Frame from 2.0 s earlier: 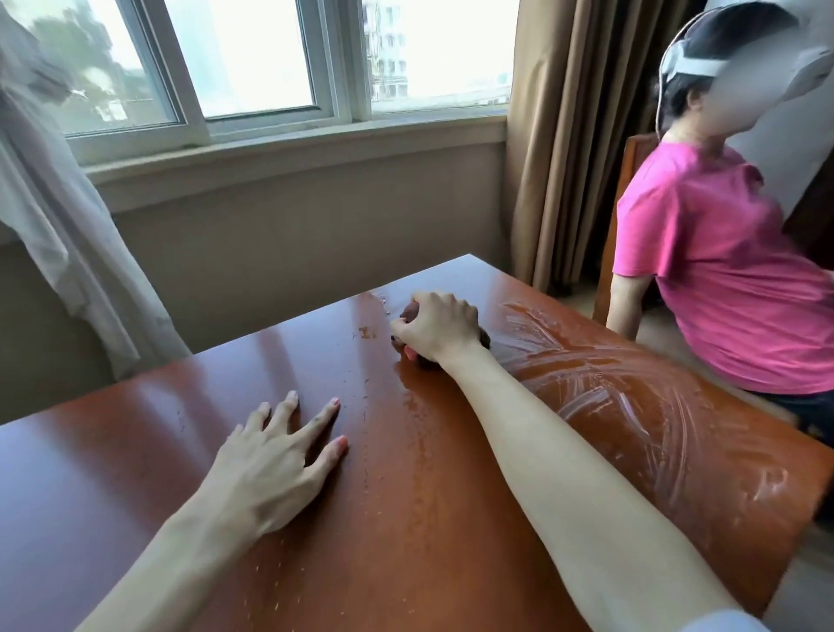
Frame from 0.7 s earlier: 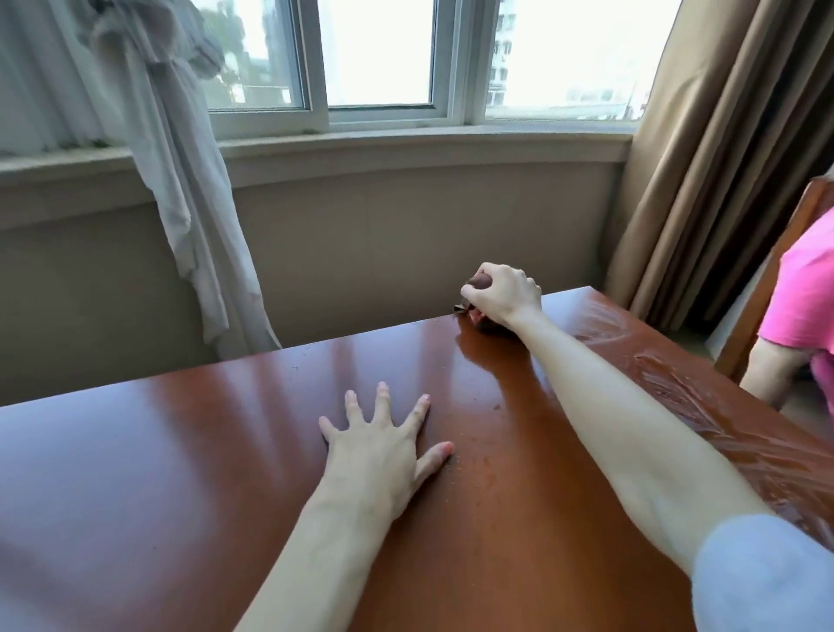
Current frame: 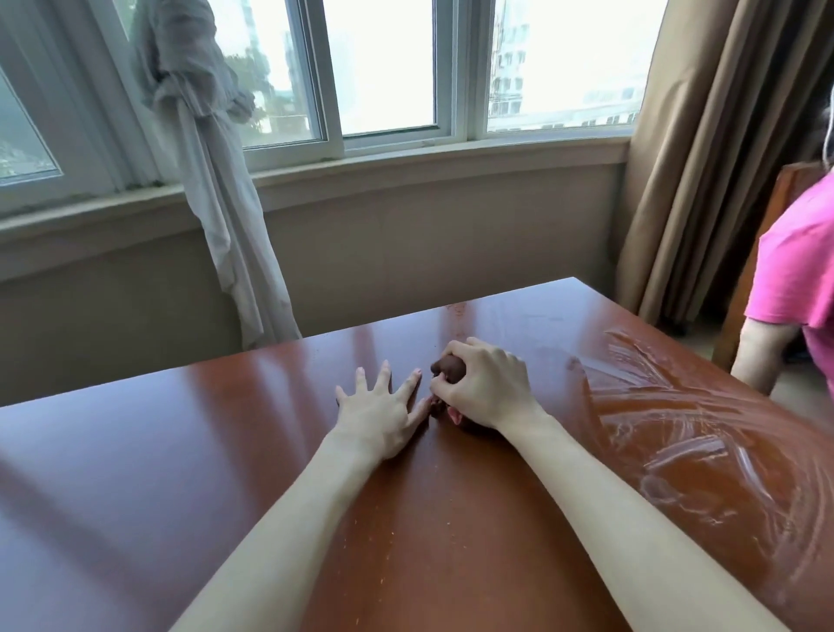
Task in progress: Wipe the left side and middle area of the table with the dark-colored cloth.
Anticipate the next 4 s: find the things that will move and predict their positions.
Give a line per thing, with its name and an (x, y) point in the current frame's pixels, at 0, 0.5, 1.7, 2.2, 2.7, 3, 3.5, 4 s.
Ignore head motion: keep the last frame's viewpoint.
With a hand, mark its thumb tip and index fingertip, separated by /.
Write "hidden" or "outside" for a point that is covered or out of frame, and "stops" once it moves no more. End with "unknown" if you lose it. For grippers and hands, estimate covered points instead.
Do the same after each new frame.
dark brown cloth: (452, 381) (430, 302) (491, 296) (502, 388) (502, 354) (507, 292) (506, 323) (510, 382)
left hand: (427, 400)/(416, 366) (430, 401)/(418, 363) (416, 412)/(425, 369) (426, 400)/(418, 367) (425, 402)/(418, 368) (424, 406)/(423, 361) (432, 400)/(420, 360) (462, 369)/(457, 341)
right hand: (436, 379)/(442, 371) (416, 298)/(424, 297) (482, 290)/(486, 291) (484, 382)/(505, 386) (488, 344)/(502, 348) (498, 284)/(503, 287) (495, 321)/(506, 317) (497, 383)/(499, 372)

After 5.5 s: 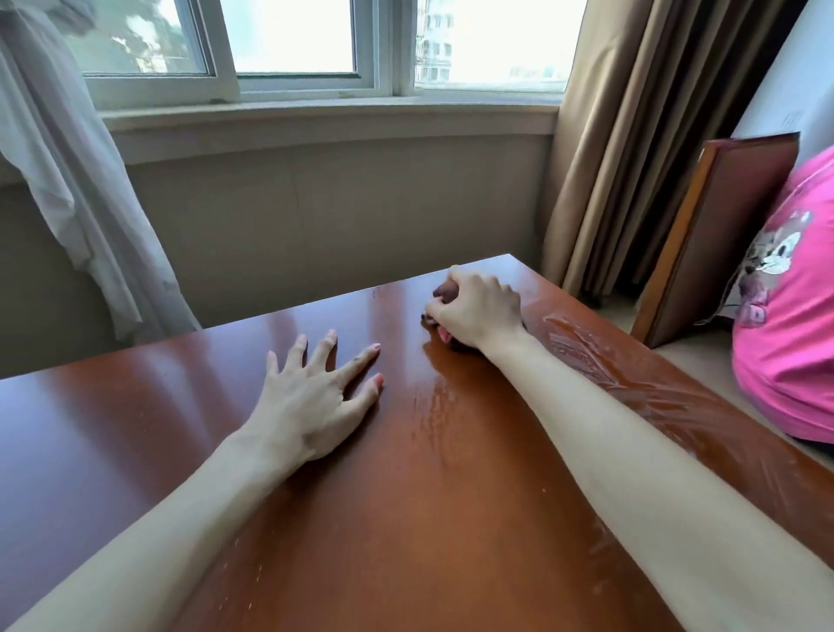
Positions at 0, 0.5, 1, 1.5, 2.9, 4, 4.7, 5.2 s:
dark brown cloth: (448, 308) (447, 302) (455, 406) (452, 270) (319, 307) (105, 363) outside (74, 380)
left hand: (377, 378)/(377, 341) (377, 377)/(377, 338) (377, 378)/(375, 341) (376, 374)/(377, 335) (224, 434)/(200, 379) (22, 544)/outside outside outside
right hand: (435, 305)/(446, 301) (436, 293)/(449, 297) (437, 388)/(467, 397) (442, 261)/(450, 265) (305, 300)/(322, 296) (71, 375)/(97, 357) outside (30, 365)/(78, 358)

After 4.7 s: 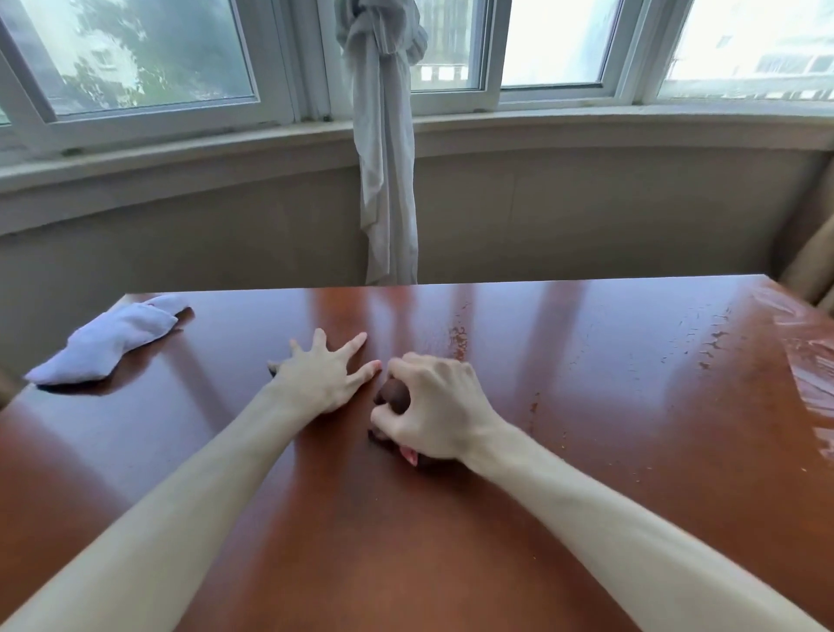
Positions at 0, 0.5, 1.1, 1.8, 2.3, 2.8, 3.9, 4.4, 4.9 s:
dark brown cloth: (397, 408) (426, 294) (424, 426) (491, 295) (421, 485) (368, 474) (700, 467) (744, 428) (751, 315)
left hand: (376, 363)/(363, 333) (370, 366)/(362, 326) (373, 365)/(363, 329) (365, 368)/(364, 326) (354, 392)/(328, 367) (298, 501)/(277, 418) (595, 504)/(558, 421) (666, 447)/(637, 391) (683, 404)/(644, 341)
right hand: (381, 412)/(400, 400) (413, 279)/(427, 282) (405, 426)/(437, 419) (480, 288)/(493, 291) (406, 498)/(420, 467) (347, 488)/(371, 467) (676, 447)/(706, 462) (721, 412)/(748, 422) (742, 301)/(748, 305)

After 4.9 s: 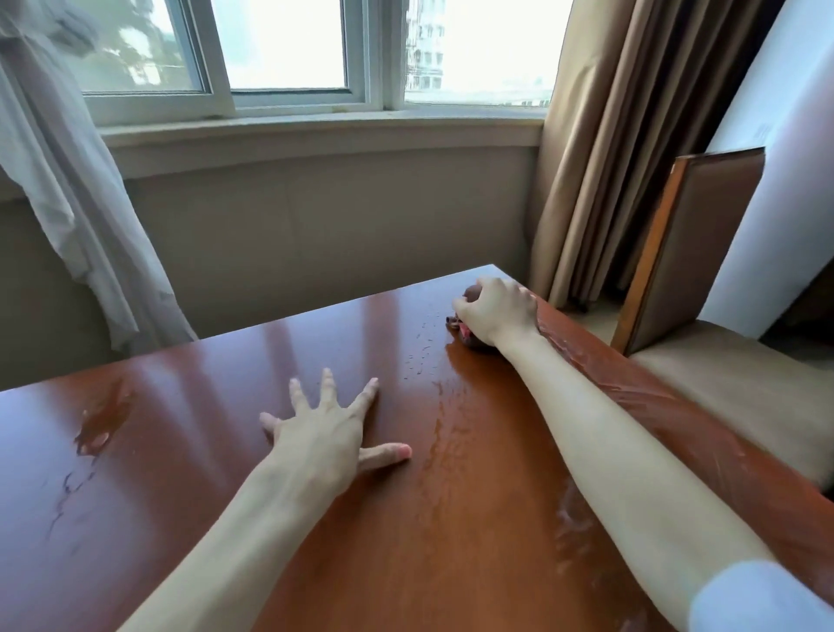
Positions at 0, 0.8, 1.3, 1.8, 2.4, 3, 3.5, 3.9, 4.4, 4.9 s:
dark brown cloth: (473, 314) (474, 372) (458, 394) (448, 260) (491, 367) (516, 295) (486, 332) (484, 443) (526, 308) (496, 496)
left hand: (409, 446)/(374, 375) (413, 449)/(378, 378) (404, 393)/(370, 350) (400, 391)/(373, 339) (404, 387)/(371, 343) (404, 389)/(374, 340) (405, 385)/(373, 336) (438, 412)/(399, 358) (432, 423)/(405, 365) (435, 425)/(405, 370)
right hand: (462, 303)/(469, 305) (460, 362)/(480, 363) (436, 389)/(458, 386) (435, 257)/(441, 253) (473, 367)/(497, 366) (507, 289)/(515, 288) (472, 328)/(489, 326) (474, 448)/(483, 428) (515, 299)/(531, 300) (475, 502)/(487, 477)

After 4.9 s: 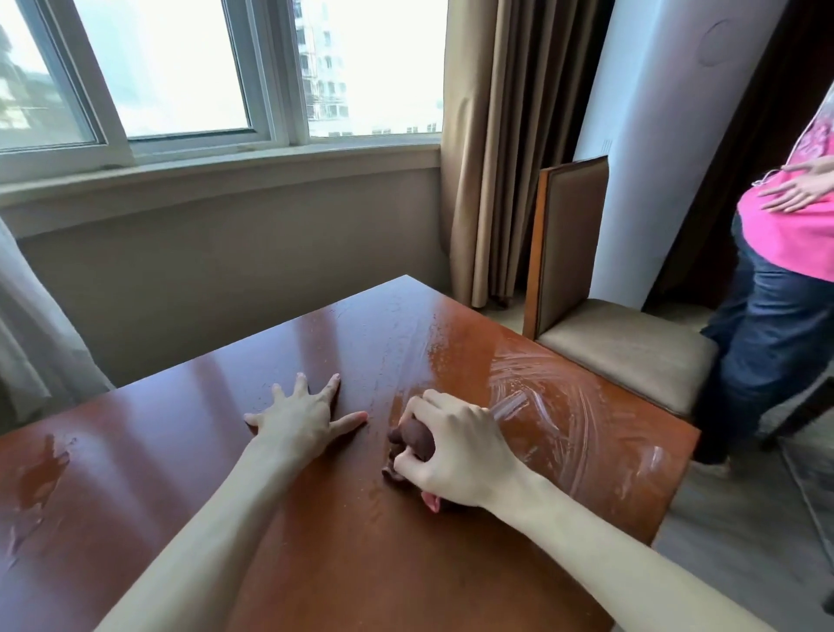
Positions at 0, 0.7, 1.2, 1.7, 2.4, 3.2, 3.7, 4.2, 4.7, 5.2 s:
dark brown cloth: (417, 448) (452, 314) (433, 460) (457, 311) (472, 456) (496, 324) (478, 457) (486, 322) (497, 508) (455, 514)
left hand: (368, 412)/(338, 373) (365, 414)/(338, 369) (368, 413)/(340, 374) (366, 415)/(339, 372) (408, 453)/(406, 413) (387, 408)/(379, 380) (388, 406)/(379, 383) (386, 407)/(380, 379) (425, 435)/(418, 401) (383, 511)/(387, 463)
right hand: (401, 455)/(409, 436) (443, 306)/(455, 308) (416, 456)/(443, 451) (445, 301)/(456, 304) (456, 453)/(475, 448) (484, 317)/(498, 317) (460, 451)/(483, 453) (474, 309)/(483, 315) (480, 505)/(499, 497) (437, 518)/(452, 500)

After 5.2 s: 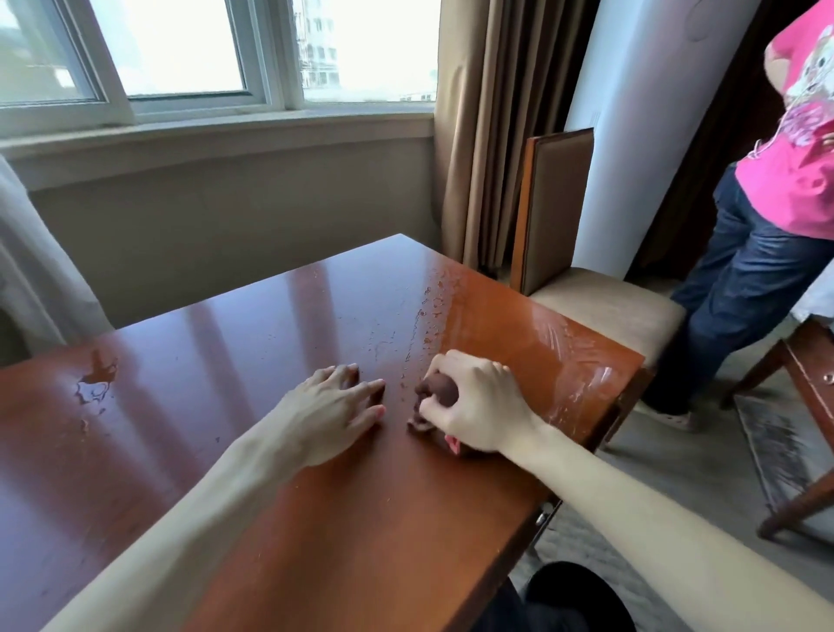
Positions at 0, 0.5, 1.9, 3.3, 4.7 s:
dark brown cloth: (440, 401) (467, 387) (519, 303) (570, 310) (598, 326)
left hand: (383, 403)/(386, 373) (373, 462)/(375, 390) (451, 366)/(427, 331) (497, 373)/(485, 340) (496, 373)/(484, 340)
right hand: (426, 403)/(439, 393) (447, 378)/(460, 375) (507, 295)/(519, 298) (555, 300)/(570, 307) (586, 309)/(601, 316)

